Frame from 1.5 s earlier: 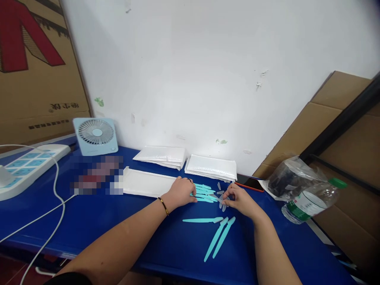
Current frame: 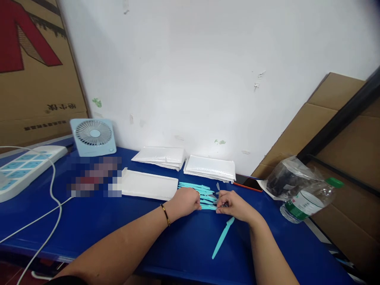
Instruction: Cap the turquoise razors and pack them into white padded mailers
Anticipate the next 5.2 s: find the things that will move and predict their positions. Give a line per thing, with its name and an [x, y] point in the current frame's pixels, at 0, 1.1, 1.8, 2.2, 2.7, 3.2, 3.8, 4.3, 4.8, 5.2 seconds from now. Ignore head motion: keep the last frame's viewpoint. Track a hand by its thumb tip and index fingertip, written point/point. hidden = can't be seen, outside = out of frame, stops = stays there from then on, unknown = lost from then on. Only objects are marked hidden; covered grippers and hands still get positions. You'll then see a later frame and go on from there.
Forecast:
bunch of turquoise razors: [200, 193] [200, 193] [208, 206] [200, 209] stops
turquoise razor: [223, 237] [205, 214] [202, 218] stops
clear razor cap: hidden [227, 219] [225, 228] stops
left hand: [200, 207]/[196, 206] [203, 216]/[200, 212] [214, 217]/[208, 198] [206, 203]/[200, 189] [203, 199]/[202, 188] [195, 194]/[194, 194] [196, 189]/[194, 191] [198, 199]/[197, 194] [195, 192]/[195, 187] [195, 192]/[193, 195]
right hand: [217, 210]/[219, 211] [228, 222]/[229, 217] [219, 188]/[217, 187] [216, 190]/[215, 189] [211, 188]/[210, 188] [217, 194]/[219, 194] [215, 194]/[213, 194] [221, 198]/[219, 195] [223, 198]/[224, 198] [220, 197]/[220, 197]

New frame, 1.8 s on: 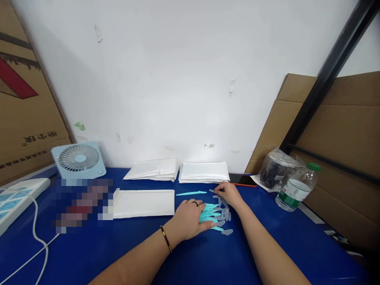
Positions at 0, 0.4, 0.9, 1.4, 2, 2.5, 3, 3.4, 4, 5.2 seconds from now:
turquoise razor: hidden hidden hidden hidden hidden hidden hidden hidden [199, 206] [199, 196]
left hand: [214, 223]/[207, 204] [205, 210]/[197, 196] [202, 207]/[199, 195] [194, 202]/[192, 203] [194, 198]/[192, 199] [197, 207]/[195, 203] [193, 201]/[192, 196] [193, 201]/[192, 204] [193, 199]/[193, 203] [192, 196]/[191, 198]
right hand: [216, 191]/[215, 191] [213, 194]/[213, 193] [208, 193]/[207, 193] [215, 199]/[217, 197] [212, 199]/[211, 199] [219, 201]/[217, 198] [221, 202]/[222, 201] [218, 201]/[218, 201] [215, 201]/[214, 201] [219, 198]/[217, 199]

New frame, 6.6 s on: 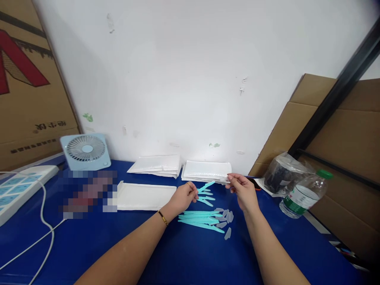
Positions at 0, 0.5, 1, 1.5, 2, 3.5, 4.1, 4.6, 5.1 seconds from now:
turquoise razor: hidden hidden [204, 213] [203, 193] [202, 193] hidden hidden hidden hidden
turquoise razor: hidden hidden hidden hidden hidden [204, 212] [205, 190] [206, 190] [200, 192]
clear razor cap: hidden hidden hidden hidden hidden [225, 214] [221, 183] [220, 184] hidden
clear razor cap: hidden hidden [218, 209] [219, 190] [216, 191] hidden hidden hidden hidden
left hand: [197, 191]/[196, 194] [198, 191]/[197, 193] [201, 209]/[199, 201] [197, 193]/[196, 198] [195, 191]/[194, 197] [199, 209]/[197, 210] [198, 196]/[197, 195] [198, 196]/[198, 195] [193, 196]/[194, 194]
right hand: [229, 177]/[228, 175] [217, 182]/[215, 180] [222, 211]/[220, 208] [223, 193]/[223, 193] [220, 194]/[221, 193] [227, 215]/[226, 211] [225, 182]/[227, 182] [223, 183]/[225, 183] [222, 208]/[222, 206]

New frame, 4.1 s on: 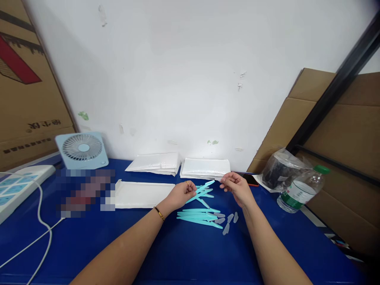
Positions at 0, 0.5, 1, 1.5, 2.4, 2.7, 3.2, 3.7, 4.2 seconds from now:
turquoise razor: hidden hidden hidden [203, 207] [204, 205] [204, 205] [204, 198] hidden hidden
turquoise razor: hidden hidden hidden hidden hidden hidden [201, 215] [204, 206] [204, 201]
clear razor cap: hidden hidden [220, 221] [220, 221] [220, 221] [220, 221] [220, 221] [220, 209] [218, 203]
clear razor cap: hidden [220, 216] [220, 216] [220, 209] [219, 205] [216, 205] hidden hidden hidden
left hand: [197, 193]/[196, 192] [197, 193]/[196, 192] [191, 194]/[193, 192] [197, 206]/[195, 208] [196, 205]/[194, 207] [197, 204]/[194, 206] [202, 206]/[198, 201] [199, 204]/[197, 206] [199, 200]/[196, 202]
right hand: [223, 179]/[225, 179] [221, 180]/[223, 180] [220, 204]/[221, 203] [223, 211]/[224, 209] [223, 209]/[222, 205] [219, 208]/[219, 206] [221, 209]/[220, 205] [224, 214]/[224, 211] [221, 207]/[221, 205]

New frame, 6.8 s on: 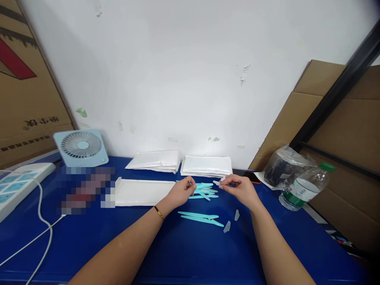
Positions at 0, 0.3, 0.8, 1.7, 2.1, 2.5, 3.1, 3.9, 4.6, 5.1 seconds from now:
bunch of turquoise razors: [204, 192] [204, 192] [204, 192] [204, 192] [204, 192] [204, 192] [204, 192] [204, 192] [204, 194] [209, 201]
turquoise razor: [202, 221] [202, 221] [202, 221] [202, 221] [202, 221] [202, 221] [208, 220] [202, 188] hidden hidden
turquoise razor: [199, 215] [199, 215] [199, 215] [204, 191] [205, 191] [205, 192] hidden hidden hidden hidden
clear razor cap: [237, 215] [237, 215] [237, 215] [237, 215] [237, 215] [237, 215] [234, 213] [219, 185] hidden hidden
clear razor cap: [227, 227] [227, 227] [227, 227] [220, 188] [219, 188] [214, 191] hidden hidden hidden hidden
left hand: [197, 185]/[195, 189] [197, 186]/[195, 189] [200, 205]/[201, 201] [196, 188]/[196, 193] [197, 189]/[196, 194] [198, 188]/[198, 194] [205, 221]/[203, 216] [198, 187]/[196, 194] [201, 208]/[197, 182] [201, 202]/[202, 199]
right hand: [221, 186]/[222, 185] [217, 190]/[218, 189] [222, 203]/[221, 200] [227, 187]/[226, 192] [227, 187]/[225, 193] [218, 191]/[215, 196] [235, 215]/[233, 212] [225, 189]/[224, 187] [216, 207]/[211, 187] [215, 206]/[208, 197]

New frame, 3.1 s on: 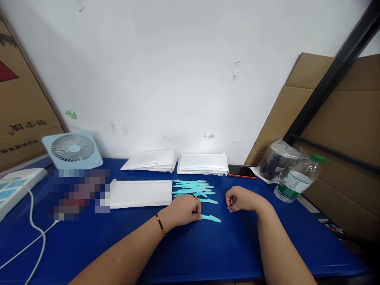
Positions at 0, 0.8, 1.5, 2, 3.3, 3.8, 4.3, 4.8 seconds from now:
white padded mailer: [141, 193] [141, 193] [141, 193] [141, 193] [141, 193] [141, 193] [141, 194] [170, 226]
bunch of turquoise razors: [195, 188] [195, 188] [198, 191] [204, 198] [213, 264] outside outside [223, 236]
turquoise razor: [204, 217] [197, 186] hidden hidden hidden hidden hidden hidden
clear razor cap: [230, 208] [213, 182] hidden hidden hidden hidden hidden hidden
left hand: [201, 218]/[199, 213] [194, 185]/[192, 192] [198, 205]/[193, 180] [197, 199]/[198, 196] [199, 215]/[200, 209] [204, 230]/[201, 229] [181, 228]/[173, 196] [161, 277]/[165, 220]
right hand: [231, 210]/[229, 208] [221, 185]/[219, 184] [212, 203]/[207, 184] [212, 202]/[205, 194] [210, 236]/[208, 226] outside/[203, 282] [214, 247]/[230, 254] [227, 216]/[229, 212]

